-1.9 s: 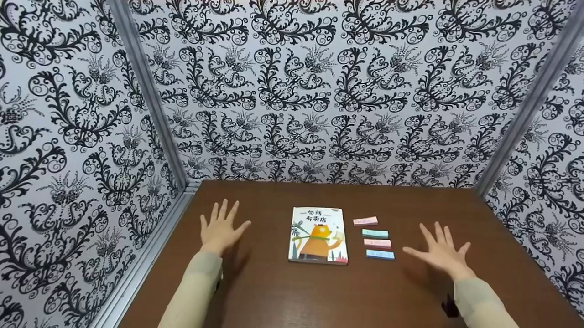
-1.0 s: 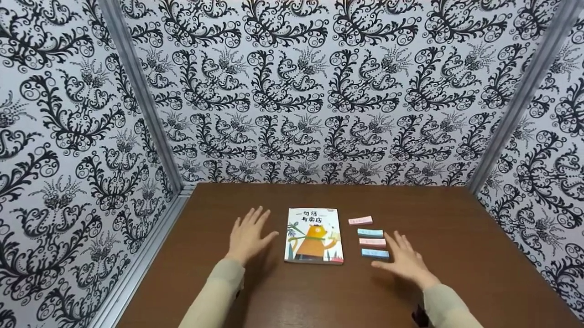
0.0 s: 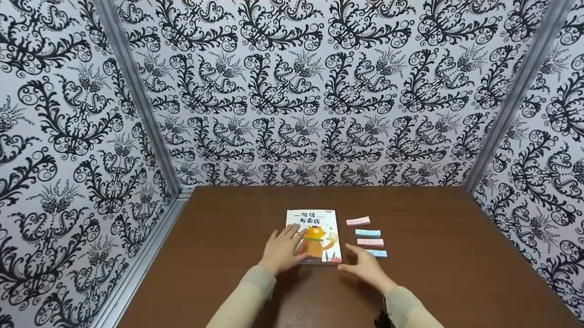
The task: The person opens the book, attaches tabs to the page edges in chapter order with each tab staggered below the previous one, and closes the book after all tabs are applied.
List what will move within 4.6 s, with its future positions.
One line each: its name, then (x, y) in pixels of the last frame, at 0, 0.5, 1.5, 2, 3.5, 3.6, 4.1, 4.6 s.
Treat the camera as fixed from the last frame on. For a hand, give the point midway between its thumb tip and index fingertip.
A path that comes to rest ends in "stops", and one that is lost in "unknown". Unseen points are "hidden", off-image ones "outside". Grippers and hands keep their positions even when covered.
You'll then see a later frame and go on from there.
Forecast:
left hand: (310, 244) (319, 250) (324, 258) (323, 259) stops

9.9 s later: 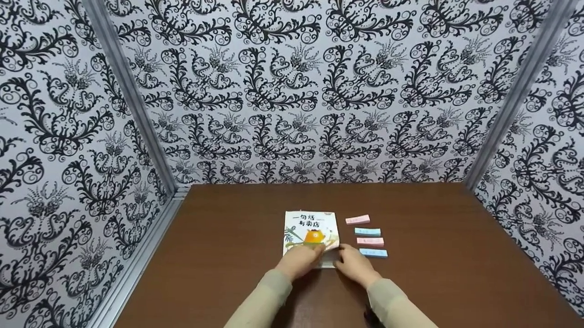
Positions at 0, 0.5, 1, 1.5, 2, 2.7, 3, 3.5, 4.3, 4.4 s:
illustrated paperback book: (311, 239) (310, 236) (310, 236) (310, 236) (305, 235) (292, 233) stops
left hand: (322, 254) (326, 239) (328, 235) (314, 226) (294, 225) (266, 233) (275, 232) (297, 241) stops

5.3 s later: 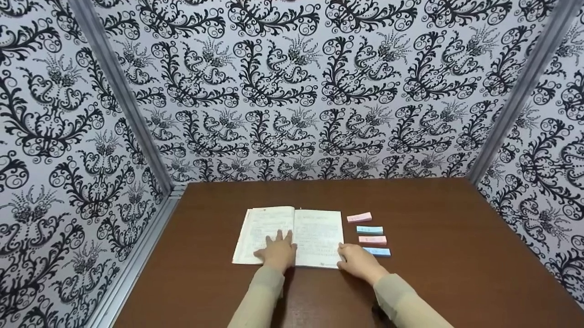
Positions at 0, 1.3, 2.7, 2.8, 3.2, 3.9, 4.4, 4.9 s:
left hand: (295, 241) (294, 242) (275, 243) stops
right hand: (344, 265) (313, 260) (291, 245) (290, 245) (289, 241) (289, 235) (289, 231) (287, 244)

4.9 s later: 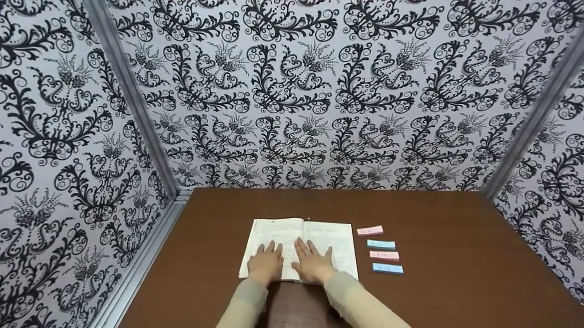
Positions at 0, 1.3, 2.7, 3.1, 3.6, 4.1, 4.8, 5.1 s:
left hand: (283, 255) (284, 254) (301, 247) (306, 242) (306, 231) (320, 220) (349, 228) (357, 231)
right hand: (295, 256) (308, 271) (332, 282) (331, 285) (331, 286) (330, 286) (333, 288) (334, 291)

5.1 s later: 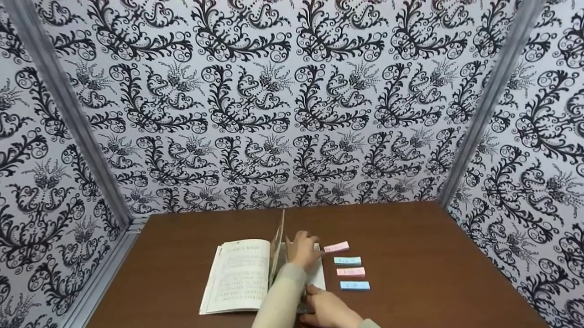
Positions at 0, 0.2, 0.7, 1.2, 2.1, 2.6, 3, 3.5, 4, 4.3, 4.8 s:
pink sticky tab: (336, 247) (336, 247) (336, 247) (336, 247) (336, 252) (335, 244) (324, 245) (316, 252) (317, 255) stops
left hand: (323, 249) (330, 252) (331, 254) (332, 258) (327, 261) (323, 252) (315, 253) (306, 258) (306, 262) stops

